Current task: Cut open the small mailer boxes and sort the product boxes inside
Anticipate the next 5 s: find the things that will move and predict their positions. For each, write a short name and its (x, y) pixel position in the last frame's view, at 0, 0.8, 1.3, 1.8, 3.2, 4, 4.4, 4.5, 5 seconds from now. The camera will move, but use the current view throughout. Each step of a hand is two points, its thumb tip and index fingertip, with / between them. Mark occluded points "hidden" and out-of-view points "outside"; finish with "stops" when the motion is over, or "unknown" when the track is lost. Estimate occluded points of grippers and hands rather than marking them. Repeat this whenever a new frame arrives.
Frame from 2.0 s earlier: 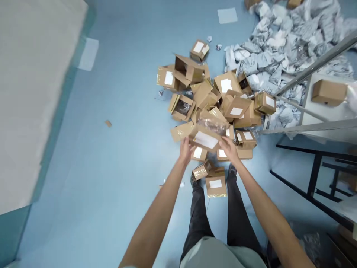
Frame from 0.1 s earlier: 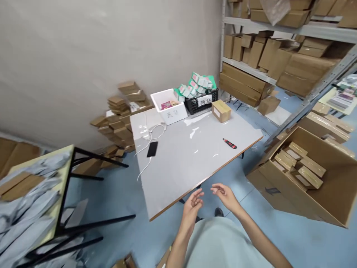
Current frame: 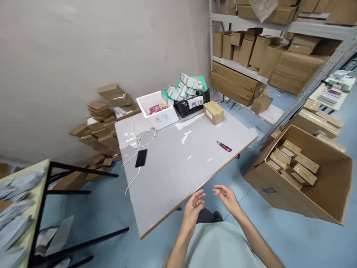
large open cardboard carton: (300, 175) (300, 175) (288, 161) (283, 162) (300, 161) (304, 161) (305, 159) (304, 160) (296, 157)
right hand: (215, 190)/(212, 188) (265, 166)/(263, 166) (297, 176)/(294, 176) (296, 182)/(293, 185) (300, 181)/(297, 184) (302, 182)/(300, 187) (303, 181)/(302, 188) (303, 181)/(302, 187) (295, 182)/(294, 188)

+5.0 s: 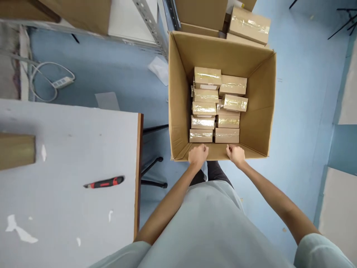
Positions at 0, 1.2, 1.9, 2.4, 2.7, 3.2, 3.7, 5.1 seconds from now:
small taped mailer box with white label: (208, 77) (205, 77) (161, 89) (168, 96) (103, 142) (101, 166) stops
small taped mailer box with white label: (204, 109) (204, 109) (204, 109) (204, 109) (204, 109) (204, 109) (202, 109) outside
left hand: (204, 148)/(205, 153) (199, 85)/(194, 77) (128, 102)/(131, 100) unknown

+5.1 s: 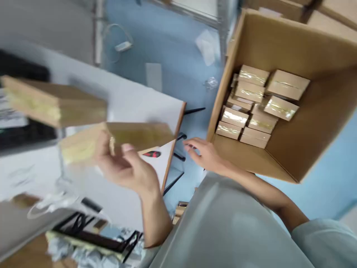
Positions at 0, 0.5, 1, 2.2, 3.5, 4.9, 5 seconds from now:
small taped mailer box with white label: (86, 145) (109, 141) (125, 138) stops
small taped mailer box with white label: (249, 92) (247, 91) (253, 100) (143, 179) (153, 162) stops
small taped mailer box with white label: (281, 109) (281, 109) (281, 109) (281, 109) (262, 127) (143, 191) (135, 201)
left hand: (136, 146)/(117, 134) (240, 95)/(237, 92) (245, 101)/(241, 93) (112, 195)/(116, 188) (254, 130)/(251, 124) (116, 219)/(111, 208) (122, 215)/(115, 206)
right hand: (185, 147)/(179, 144) (252, 101)/(254, 102) unknown

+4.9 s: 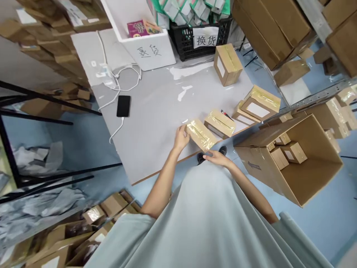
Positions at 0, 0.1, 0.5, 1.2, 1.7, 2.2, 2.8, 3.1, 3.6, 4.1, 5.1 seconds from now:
small taped mailer box with white label: (245, 116) (245, 116) (245, 116) (245, 116) (245, 116) (245, 116) (242, 111) (202, 118) (197, 128) (201, 128) (197, 124)
small taped mailer box with white label: (261, 103) (261, 103) (261, 103) (261, 103) (258, 105) (202, 77) (187, 77) stops
small taped mailer box with white label: (220, 125) (220, 125) (218, 126) (170, 82) stops
small taped mailer box with white label: (201, 136) (200, 136) (200, 135) (146, 76) stops
left hand: (189, 133)/(186, 125) (190, 135)/(185, 126) (207, 142)/(198, 140) (187, 91)/(184, 91) (248, 98)/(244, 97) unknown

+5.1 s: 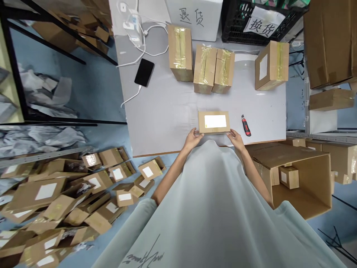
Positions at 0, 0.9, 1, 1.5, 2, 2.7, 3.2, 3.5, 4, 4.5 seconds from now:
small taped mailer box with white label: (214, 122) (219, 124) (220, 124) (223, 130) (223, 127) (224, 136) (230, 132) (234, 133) (225, 135) (238, 130)
left hand: (203, 134)/(197, 127) (204, 137)/(201, 129) (205, 137)/(203, 130) (203, 139)/(201, 132) (206, 140)/(202, 133) (200, 137)/(200, 134) (206, 134)/(209, 134) (216, 132)/(216, 133) (208, 134)/(207, 134) (218, 133)/(218, 133)
right hand: (225, 131)/(227, 128) (229, 133)/(224, 126) (230, 132)/(225, 125) (234, 129)/(231, 125) (234, 132)/(231, 126) (236, 136)/(231, 129) (240, 134)/(238, 129) (239, 133)/(236, 130) (230, 132)/(229, 134) (248, 128)/(245, 126)

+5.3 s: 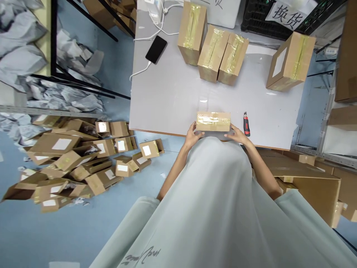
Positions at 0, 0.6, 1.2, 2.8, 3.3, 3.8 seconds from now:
small taped mailer box with white label: (234, 60) (234, 60) (234, 60) (265, 59) stops
small taped mailer box with white label: (213, 54) (213, 54) (213, 54) (246, 55) stops
small taped mailer box with white label: (192, 32) (192, 32) (192, 32) (225, 51) stops
left hand: (203, 133)/(197, 121) (199, 124)/(199, 120) (178, 73)/(171, 69) (222, 64)/(217, 57) (205, 114)/(198, 106) (203, 117)/(198, 114)
right hand: (223, 135)/(224, 122) (227, 122)/(226, 121) (228, 92)/(239, 89) (243, 67)/(251, 65) (240, 125)/(244, 121) unknown

